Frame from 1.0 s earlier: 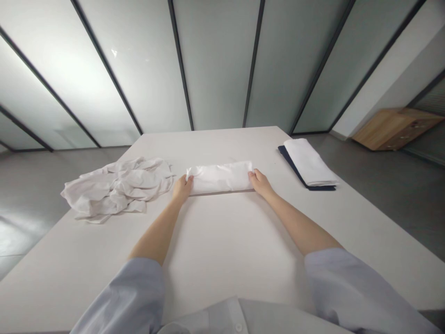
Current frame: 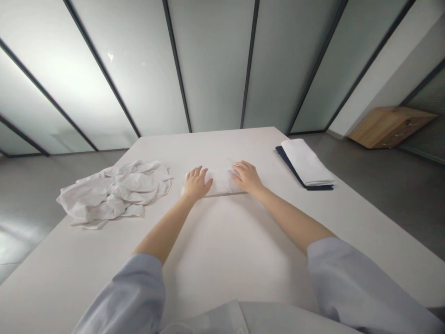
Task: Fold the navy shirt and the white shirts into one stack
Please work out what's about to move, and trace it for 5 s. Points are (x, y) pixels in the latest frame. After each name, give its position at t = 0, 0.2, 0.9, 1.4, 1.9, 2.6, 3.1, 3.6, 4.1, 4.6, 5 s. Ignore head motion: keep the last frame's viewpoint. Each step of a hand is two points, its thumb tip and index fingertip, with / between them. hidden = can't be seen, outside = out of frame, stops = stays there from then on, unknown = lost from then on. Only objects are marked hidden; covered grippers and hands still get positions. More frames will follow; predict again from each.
white shirt: (220, 182) (218, 184) (226, 188) (218, 178) (213, 179) (211, 179) (211, 179) (211, 179) (211, 179) (210, 179) (215, 183)
left hand: (211, 179)/(207, 170) (220, 181)/(215, 173) (221, 181)/(219, 184) (218, 182)/(214, 174) (215, 187)/(213, 181) (210, 183)/(207, 180) (209, 183)/(207, 180) (208, 182)/(207, 180) (207, 183)/(204, 178) (198, 179)/(193, 173) (204, 183)/(194, 184)
right hand: (233, 175)/(231, 167) (223, 177)/(224, 172) (228, 191)/(235, 194) (250, 169)/(249, 171) (243, 174)/(243, 173) (241, 178)/(241, 179) (240, 179)/(240, 182) (243, 175)/(241, 178) (240, 173)/(239, 167) (224, 189)/(220, 182) (230, 181)/(236, 173)

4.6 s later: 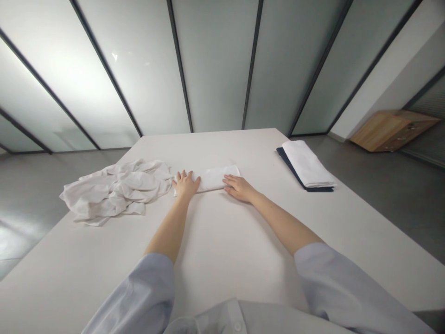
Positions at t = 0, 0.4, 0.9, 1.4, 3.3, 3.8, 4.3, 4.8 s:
white shirt: (210, 179) (215, 183) (231, 192) (226, 189) (308, 160) (309, 160) (311, 160) (313, 161)
left hand: (198, 179)/(193, 173) (204, 183)/(194, 184) (227, 191)/(220, 187) (223, 187)/(217, 174) (205, 184)/(198, 174) (205, 184)/(198, 174) (206, 184)/(201, 176) (208, 186)/(208, 182)
right hand: (224, 189)/(220, 182) (230, 181)/(236, 173) (234, 178)/(238, 184) (228, 180)/(226, 174) (314, 152)/(319, 153) unknown

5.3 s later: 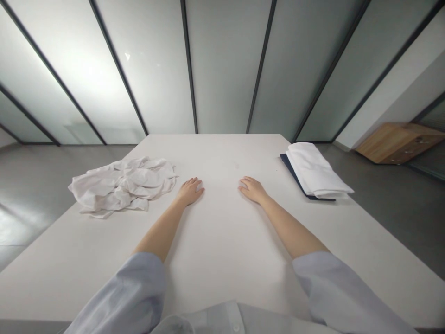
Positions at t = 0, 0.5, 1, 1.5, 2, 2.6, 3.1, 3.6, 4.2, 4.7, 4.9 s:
white shirt: (124, 182) (124, 182) (124, 182) (124, 184) (124, 181) (207, 170) (224, 179) (222, 171) (221, 176) (222, 191) (220, 193)
left hand: (202, 190)/(202, 182) (202, 190)/(201, 182) (202, 190)/(201, 183) (163, 180)/(154, 172) (122, 175)/(125, 178) (211, 177)/(205, 169) (228, 200)/(223, 185) (202, 173)/(195, 167) (222, 190)/(212, 179) (217, 177)/(209, 177) (222, 186)/(211, 176)
right hand: (239, 189)/(238, 183) (240, 188)/(239, 183) (240, 189)/(239, 183) (241, 188)/(239, 183) (241, 188)/(240, 183) (255, 176)/(255, 170) (257, 175)/(257, 168) (238, 184)/(242, 183) (247, 185)/(247, 179) (230, 213)/(235, 209) (224, 208)/(221, 205)

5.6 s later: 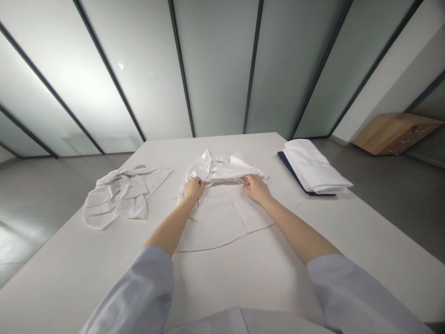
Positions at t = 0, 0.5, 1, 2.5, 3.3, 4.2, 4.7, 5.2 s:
white shirt: (222, 198) (224, 200) (225, 202) (226, 202) (225, 206) (225, 211) (229, 228) (230, 227)
left hand: (202, 182)/(202, 185) (208, 189)/(207, 184) (206, 190)/(206, 182) (192, 178)/(191, 176) (213, 191)/(200, 179) (203, 183)/(195, 176) (207, 188)/(199, 183) (210, 179)/(204, 173)
right hand: (245, 186)/(243, 178) (234, 183)/(243, 187) (241, 184)/(244, 179) (302, 137)/(290, 130) (237, 173)/(242, 169) (243, 179)/(247, 173) (240, 181)/(249, 182) (235, 173)/(240, 169)

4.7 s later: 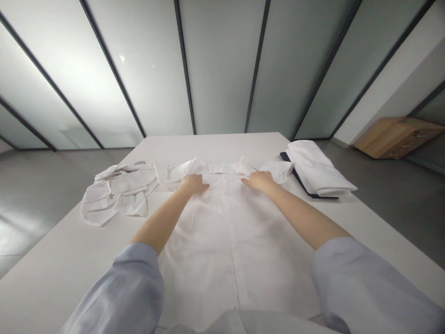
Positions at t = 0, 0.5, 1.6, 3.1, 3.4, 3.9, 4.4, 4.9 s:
white shirt: (229, 227) (230, 226) (227, 220) (225, 218) stops
left hand: (207, 186)/(200, 181) (211, 177)/(205, 171) (210, 180)/(203, 173) (219, 183)/(209, 173) (216, 185)/(208, 176) unknown
right hand: (241, 181)/(250, 182) (236, 173)/(242, 169) (234, 178)/(238, 172) (236, 181)/(241, 174) (235, 181)/(240, 174) (236, 180)/(241, 174) (240, 179)/(242, 177) (242, 180)/(243, 177)

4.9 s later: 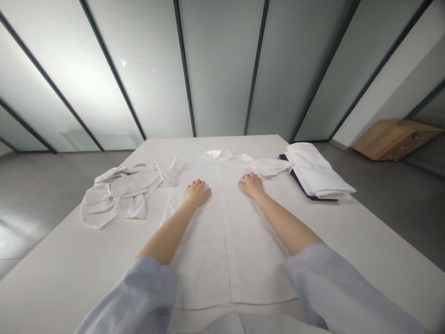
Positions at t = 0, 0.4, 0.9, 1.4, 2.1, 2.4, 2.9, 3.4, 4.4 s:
right hand: (241, 182)/(243, 179) (242, 184)/(242, 179) (253, 180)/(254, 177) (251, 150)/(254, 140) (247, 183)/(246, 181) (248, 182)/(246, 181) (248, 182)/(247, 181) (241, 185)/(242, 176) (231, 203)/(227, 192)

